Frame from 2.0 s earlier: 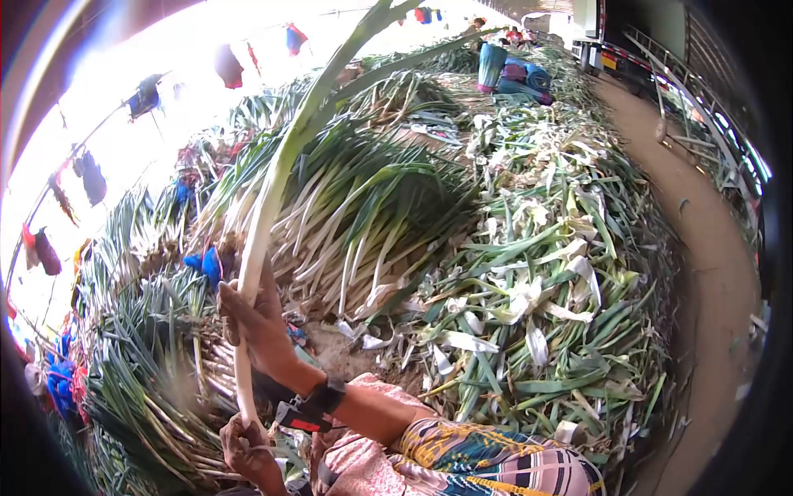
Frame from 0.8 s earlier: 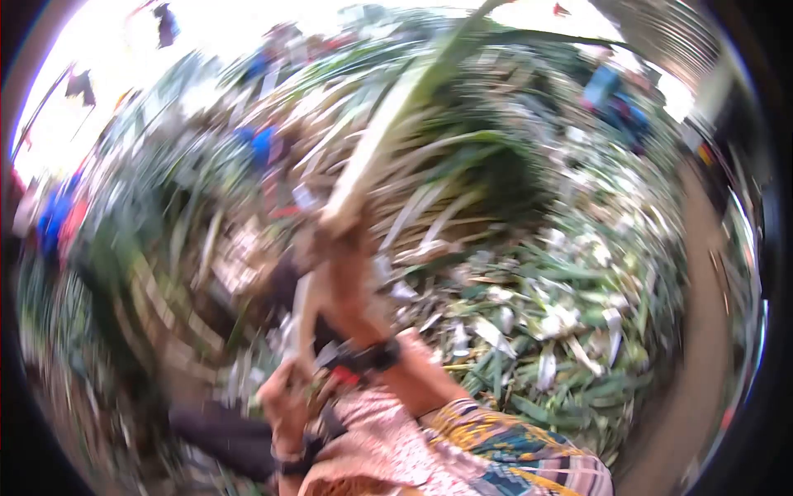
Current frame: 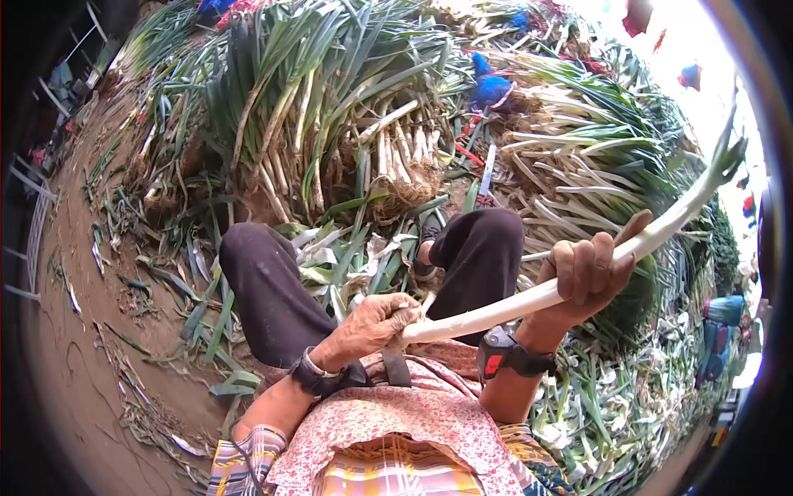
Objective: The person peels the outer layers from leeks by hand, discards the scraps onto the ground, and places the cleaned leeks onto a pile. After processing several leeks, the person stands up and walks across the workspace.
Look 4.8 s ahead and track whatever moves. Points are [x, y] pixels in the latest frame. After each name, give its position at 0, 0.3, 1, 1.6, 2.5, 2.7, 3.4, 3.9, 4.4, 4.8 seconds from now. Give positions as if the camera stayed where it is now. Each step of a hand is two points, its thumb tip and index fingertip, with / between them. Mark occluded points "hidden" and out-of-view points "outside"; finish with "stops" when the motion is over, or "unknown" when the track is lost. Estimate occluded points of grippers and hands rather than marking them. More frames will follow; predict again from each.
long white leek with green top: [595, 264] [624, 219] hidden hidden hidden hidden hidden hidden hidden hidden
bunch of leek leaf scraps: [353, 258] [353, 258] [353, 258] [218, 342] [228, 264] [212, 281] [272, 211] [348, 326] [342, 276] [338, 288]
left hand: [416, 309]/[420, 313] [264, 262]/[271, 250] [180, 356]/[169, 347] [247, 382]/[230, 402] [233, 271]/[211, 266] [205, 291]/[190, 289] [245, 159]/[220, 152] [311, 347]/[305, 354] [335, 300]/[334, 295] [308, 300]/[283, 307]
right hand: [633, 256]/[644, 208] [690, 191]/[685, 146] [389, 156]/[394, 138] [338, 232]/[353, 223] [303, 252]/[311, 220] [315, 284]/[300, 264] [406, 265]/[409, 263] [419, 284]/[438, 278] [352, 282]/[351, 278] [398, 265]/[402, 267]

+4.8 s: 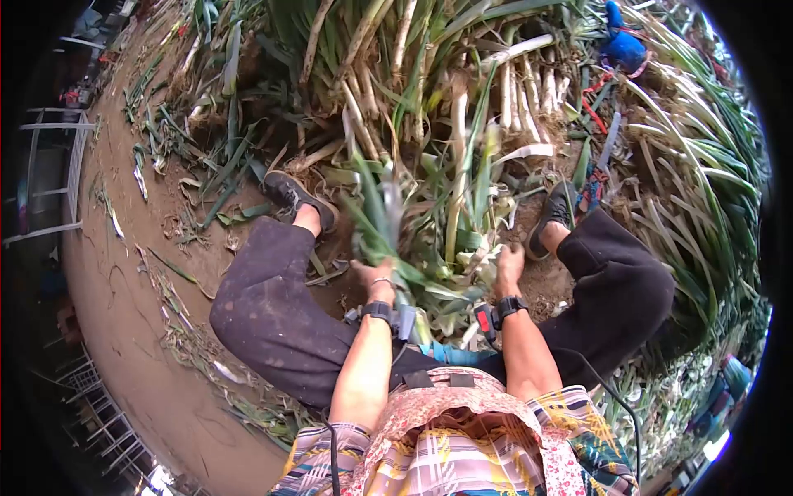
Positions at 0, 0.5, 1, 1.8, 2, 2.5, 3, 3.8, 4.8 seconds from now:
short leek with yellow-green top: hidden [449, 180] [453, 154] [532, 245] [559, 229] [373, 221] [339, 261] [542, 228] hidden
left hand: [389, 255]/[357, 256] [436, 146]/[431, 145] [474, 86]/[456, 79] [450, 340]/[431, 324] [403, 329]/[397, 307] [260, 125]/[244, 98] [174, 130]/[203, 146] [208, 258]/[195, 248] [351, 246]/[345, 260]
right hand: [504, 239]/[505, 238] [468, 236]/[470, 226] [442, 261]/[453, 246] [577, 211]/[552, 165] [587, 223]/[597, 182] [454, 276]/[459, 241] [439, 288]/[429, 262] [528, 231]/[549, 211] [506, 228]/[522, 227]

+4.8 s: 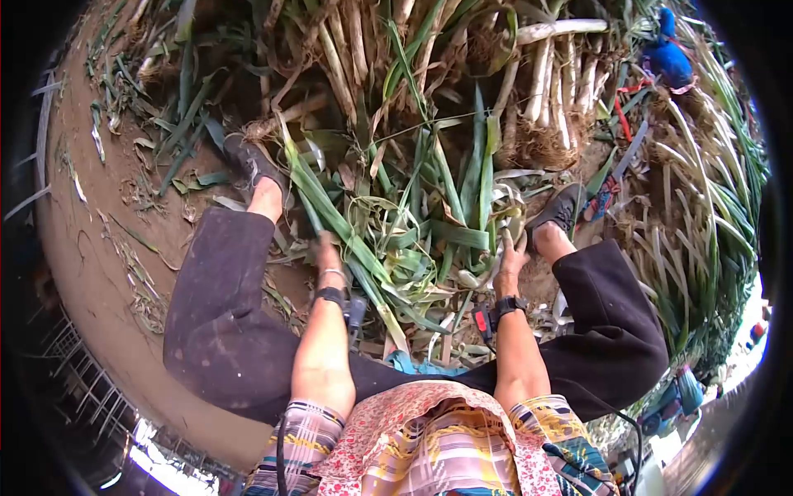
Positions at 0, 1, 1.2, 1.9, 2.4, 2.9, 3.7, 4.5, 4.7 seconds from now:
bunch of leek leaf scraps: [409, 242] [636, 413] [676, 475] hidden hidden hidden hidden hidden hidden
thick leek with broad green leaves: outside outside outside outside outside outside [671, 268] [694, 229] [725, 330]
left hand: [321, 230]/[313, 238] outside unknown
right hand: [504, 232]/[521, 229] [579, 444]/[618, 398] [678, 466]/[697, 443] [639, 416]/[645, 405] unknown

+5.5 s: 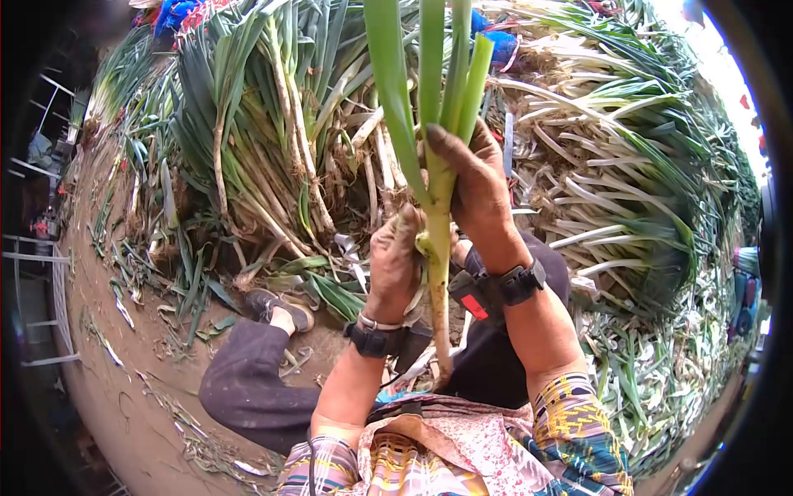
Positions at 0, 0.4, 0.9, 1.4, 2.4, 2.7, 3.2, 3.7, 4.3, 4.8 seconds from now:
thick leek with broad green leaves: [439, 217] [473, 171] [456, 183] [456, 183] [459, 207] [399, 231] [443, 205] [352, 317] [453, 224] [504, 278]
left hand: [410, 216]/[434, 220] [374, 333]/[370, 338] [368, 288]/[356, 267] [319, 217]/[327, 217] [203, 370]/[209, 373] [153, 389]/[152, 375] [375, 342]/[351, 295] outside/[281, 462] [312, 380]/[283, 354] [368, 404]/[350, 389]
right hand: [450, 117]/[447, 105] [497, 124]/[502, 94] [453, 123]/[478, 88] [479, 127]/[498, 102] [530, 111]/[533, 106] [530, 110]/[529, 111] [500, 113]/[498, 115] [399, 126]/[397, 128] [594, 100]/[581, 105] [595, 259]/[580, 220]

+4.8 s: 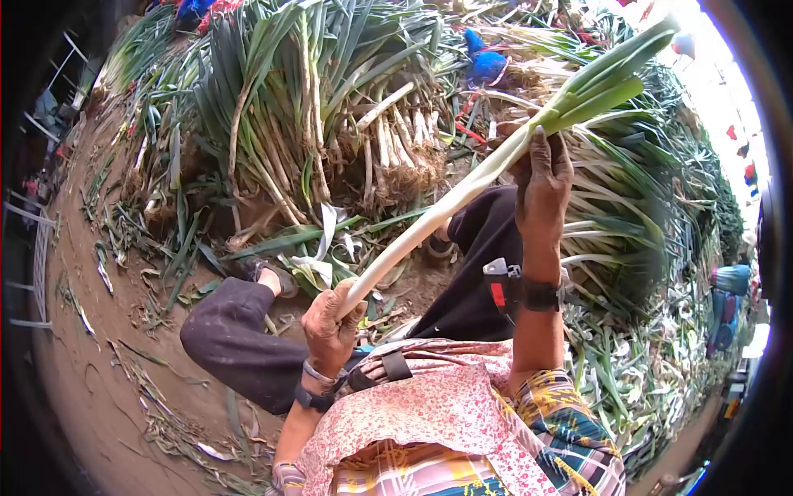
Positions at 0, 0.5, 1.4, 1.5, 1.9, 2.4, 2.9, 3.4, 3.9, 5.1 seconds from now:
thick leek with broad green leaves: [483, 176] [475, 156] [367, 150] [346, 117] [437, 142] [466, 159] [275, 249] [241, 281] [193, 333] [173, 363]
left hand: [364, 305]/[349, 285] [372, 313]/[356, 289] [348, 241]/[344, 224] [327, 211]/[320, 194] [383, 294]/[384, 269] [386, 303]/[378, 268] [226, 220]/[224, 180] [174, 293]/[176, 231] [103, 424]/[98, 401] [132, 398]/[123, 351]
right hand: [540, 132]/[528, 116] [488, 164]/[495, 123] [370, 356]/[370, 353] [373, 352]/[374, 349] [436, 204]/[439, 162] [472, 141]/[471, 124] [335, 254]/[316, 231] [401, 193]/[394, 183] [503, 133]/[494, 120] [209, 359]/[207, 340]

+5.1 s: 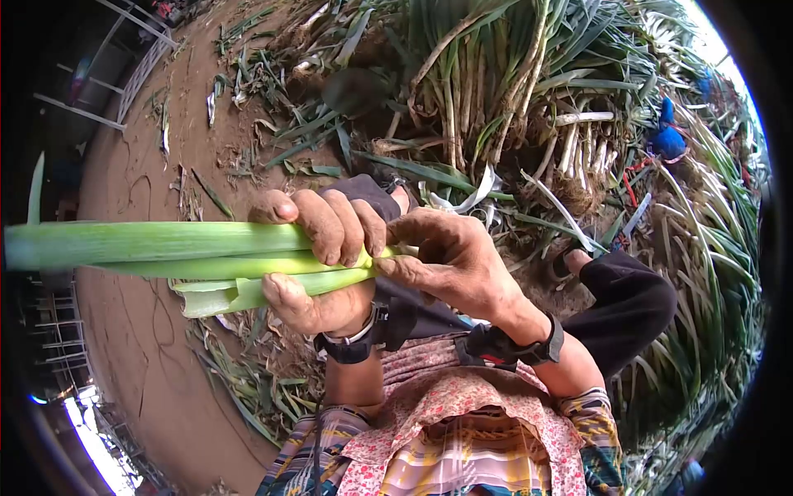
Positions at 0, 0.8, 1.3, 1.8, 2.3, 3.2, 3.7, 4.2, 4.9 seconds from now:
thick leek with broad green leaves: [353, 257] [452, 177] [496, 192] [531, 181] [502, 173] hidden hidden hidden hidden
curved leek with brown skin: [446, 43] [446, 43] [446, 43] [446, 43] [446, 43] [446, 43] [446, 43] [459, 28] [589, 139]
left hand: [268, 291]/[291, 205] [436, 174]/[440, 166] [370, 139]/[389, 145] [550, 209]/[534, 201] [499, 170]/[506, 189] [494, 223]/[483, 195] [492, 137]/[480, 127] [448, 64]/[430, 49] [572, 224]/[564, 208]
right hand: [391, 271]/[389, 244] [474, 238]/[489, 208] [543, 234]/[519, 215] [536, 223]/[553, 198] [519, 243]/[540, 204] unknown

